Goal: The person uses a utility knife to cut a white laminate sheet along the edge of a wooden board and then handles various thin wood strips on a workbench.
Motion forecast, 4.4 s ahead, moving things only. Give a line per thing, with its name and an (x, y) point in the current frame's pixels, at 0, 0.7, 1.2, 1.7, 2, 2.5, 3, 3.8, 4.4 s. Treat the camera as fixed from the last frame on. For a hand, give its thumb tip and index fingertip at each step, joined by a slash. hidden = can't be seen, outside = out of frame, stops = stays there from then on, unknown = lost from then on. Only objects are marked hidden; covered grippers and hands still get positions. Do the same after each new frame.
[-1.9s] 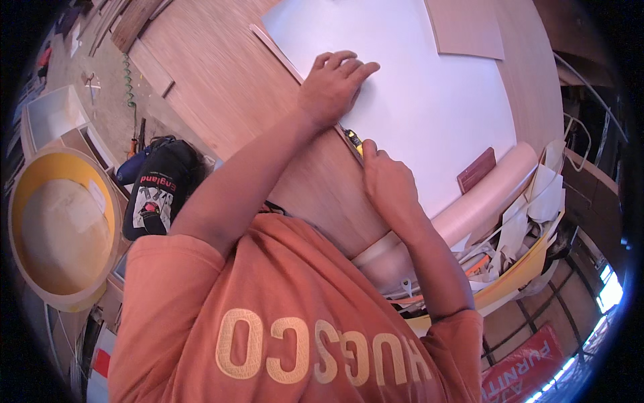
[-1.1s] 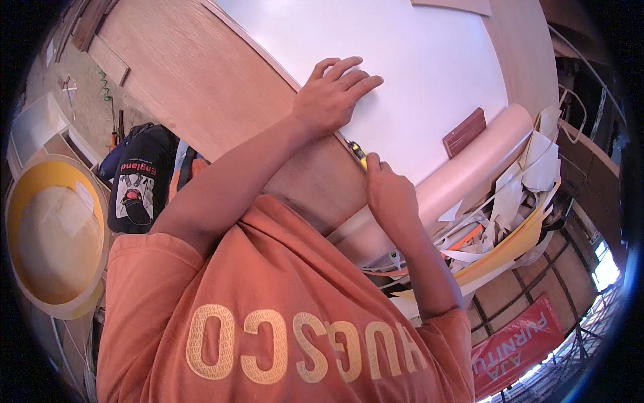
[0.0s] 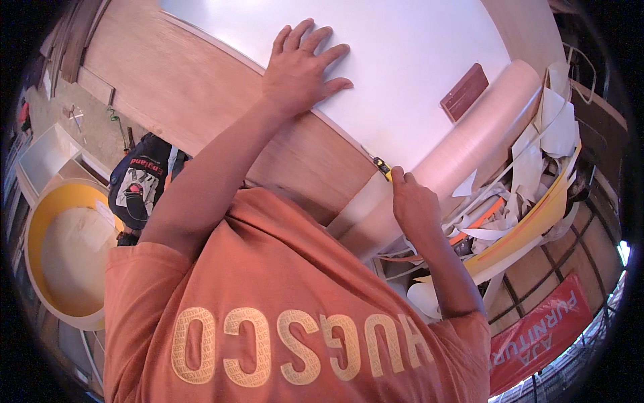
yellow and black utility knife: (382, 168) (397, 184) (398, 185) (394, 186) (368, 189) (360, 177) (362, 176) (368, 188) (312, 167)
thin wood strip: (260, 71) (310, 110) (310, 108) (320, 116) (300, 94) (296, 94) (296, 94) (301, 96) (129, 5)
left hand: (346, 81)/(346, 49) (345, 80)/(344, 46) (344, 79)/(343, 47) (335, 98)/(348, 65) (354, 150)/(369, 144) (348, 144)/(361, 144) (349, 146)/(364, 146) (355, 163)/(366, 161) (215, 129)/(219, 120)
right hand: (402, 188)/(402, 180) (413, 204)/(415, 194) (415, 203)/(416, 195) (406, 206)/(408, 192) (359, 202)/(374, 202) (351, 189)/(364, 191) (352, 190)/(365, 191) (358, 201)/(372, 196) (261, 138)/(266, 115)

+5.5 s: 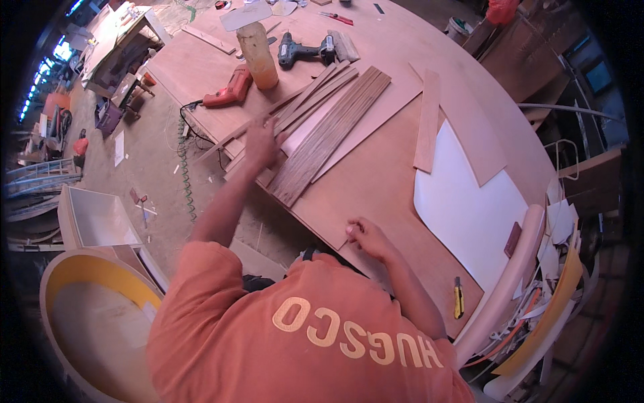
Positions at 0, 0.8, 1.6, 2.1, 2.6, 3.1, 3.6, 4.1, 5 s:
thin wood strip: hidden (347, 129) (454, 190) (476, 208) (451, 231) (443, 239) stops
left hand: (284, 133)/(277, 118) (311, 171)/(289, 150) (318, 153)/(314, 154) (427, 237)/(433, 232) (405, 203)/(404, 197) (382, 192)/(389, 189) stops
right hand: (348, 228)/(348, 222) (302, 182)/(304, 192) (432, 243)/(435, 234) (482, 291)/(482, 284) (483, 291)/(482, 285) (484, 283)/(482, 278) (481, 281)/(480, 275) stops

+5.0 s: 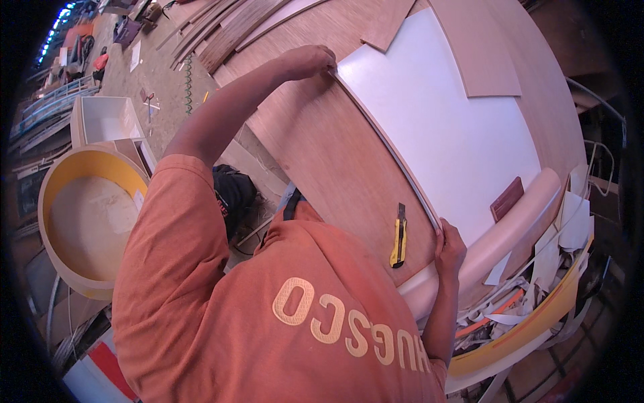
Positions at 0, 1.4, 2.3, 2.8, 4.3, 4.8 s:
yellow and black utility knife: (399, 237) (399, 237) (399, 237) (399, 237) (349, 91) (348, 89)
thin wood strip: (390, 144) (394, 155) (399, 163) (397, 157) (347, 99) (346, 99)
left hand: (327, 68)/(331, 69) (322, 64)/(327, 62) (326, 63)/(327, 62) (335, 69)/(335, 67) (337, 88)/(322, 75) (335, 78)/(324, 75)
right hand: (440, 230)/(442, 219) (439, 239)/(443, 232) (447, 249)/(450, 240) (445, 249)/(446, 246) (356, 102)/(362, 98) (358, 100)/(362, 97)

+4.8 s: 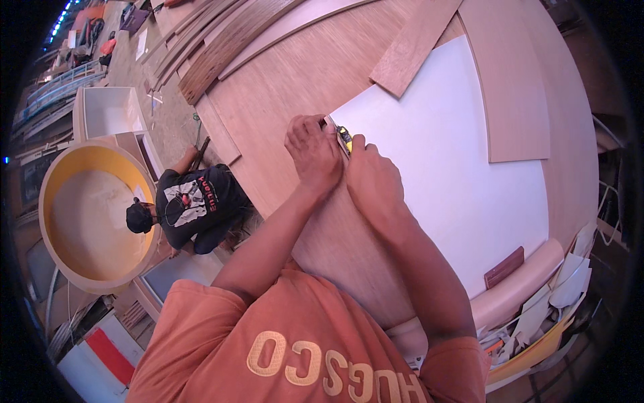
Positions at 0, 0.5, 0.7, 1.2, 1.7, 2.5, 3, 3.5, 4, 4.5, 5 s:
yellow and black utility knife: (345, 140) (346, 145) (363, 177) (369, 188) (394, 229) (412, 263) (423, 293) (426, 300) (433, 317) (435, 322) (435, 325)
thin wood strip: (343, 151) (345, 153) (363, 184) (369, 192) (381, 206) (396, 241) (399, 250) (391, 231) (393, 234) stops
left hand: (331, 125)/(320, 116) (334, 128)/(321, 116) (331, 125)/(319, 114) (372, 110)/(376, 94) (367, 104)/(373, 87) (425, 187)/(434, 178) (431, 209)/(439, 197) (445, 254)/(455, 248) (444, 258)/(449, 249) stops
right hand: (356, 156)/(362, 152) (359, 157)/(363, 154) (376, 193)/(380, 188) (383, 196)/(387, 192) (405, 241)/(407, 236) (419, 272)/(422, 267) (428, 300)/(430, 296) (430, 307)/(432, 304) (436, 325)/(438, 322) (438, 331)/(440, 327) (438, 333)/(441, 329)

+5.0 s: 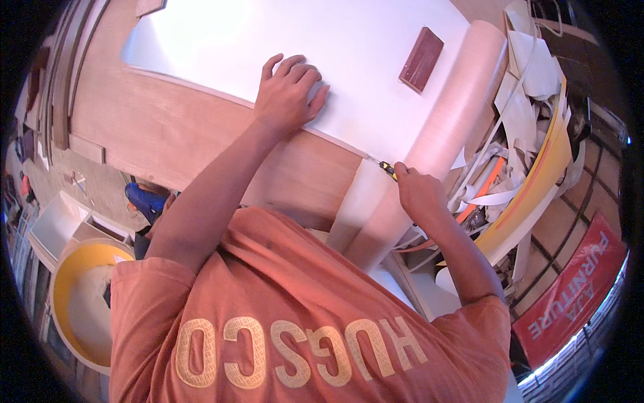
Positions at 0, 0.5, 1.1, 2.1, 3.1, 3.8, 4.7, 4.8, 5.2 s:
yellow and black utility knife: (388, 170) (360, 184) (359, 179) (360, 179) (362, 201) (252, 147) stops
thin wood strip: (248, 104) (257, 111) (267, 111) (268, 112) (232, 119) (46, 123) (51, 66) (49, 68) hidden
left hand: (322, 86)/(317, 78) (318, 141)/(326, 125) (321, 140)/(337, 136) (324, 141)/(342, 136) (339, 183)/(357, 175) (116, 140)/(119, 133) (52, 93)/(46, 81) (54, 94)/(47, 83) (72, 122)/(64, 108)
right hand: (405, 179)/(406, 173) (351, 200)/(369, 184) (346, 195)/(366, 180) (348, 192)/(365, 181) (349, 201)/(367, 187) (189, 138)/(197, 113) (91, 121)/(99, 107) (86, 117)/(96, 110) (81, 113)/(87, 118)

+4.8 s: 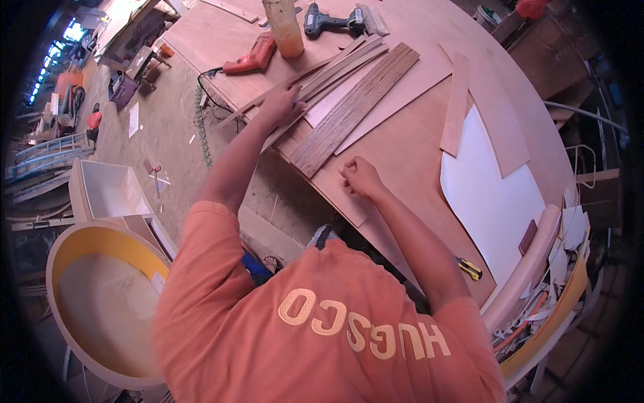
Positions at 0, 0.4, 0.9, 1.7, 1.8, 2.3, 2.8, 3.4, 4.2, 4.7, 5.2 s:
thin wood strip: hidden (376, 107) (385, 104) (510, 196) (500, 201) (478, 216) (474, 226) (470, 227) stops
left hand: (303, 103)/(299, 83) (323, 155)/(324, 135) (324, 151)/(325, 135) (457, 188)/(453, 169) (473, 198)/(466, 183) (469, 204)/(461, 191) (413, 171)/(421, 168) (412, 171)/(418, 168) (410, 167)/(414, 165) (410, 166)/(414, 165) (415, 169)/(419, 168)
right hand: (340, 166)/(344, 168) (325, 154)/(323, 163) (334, 155)/(335, 166) (485, 285)/(481, 282) (486, 292)/(483, 289) (496, 280)/(496, 275) (497, 278)/(497, 270) (494, 275)/(494, 269) stops

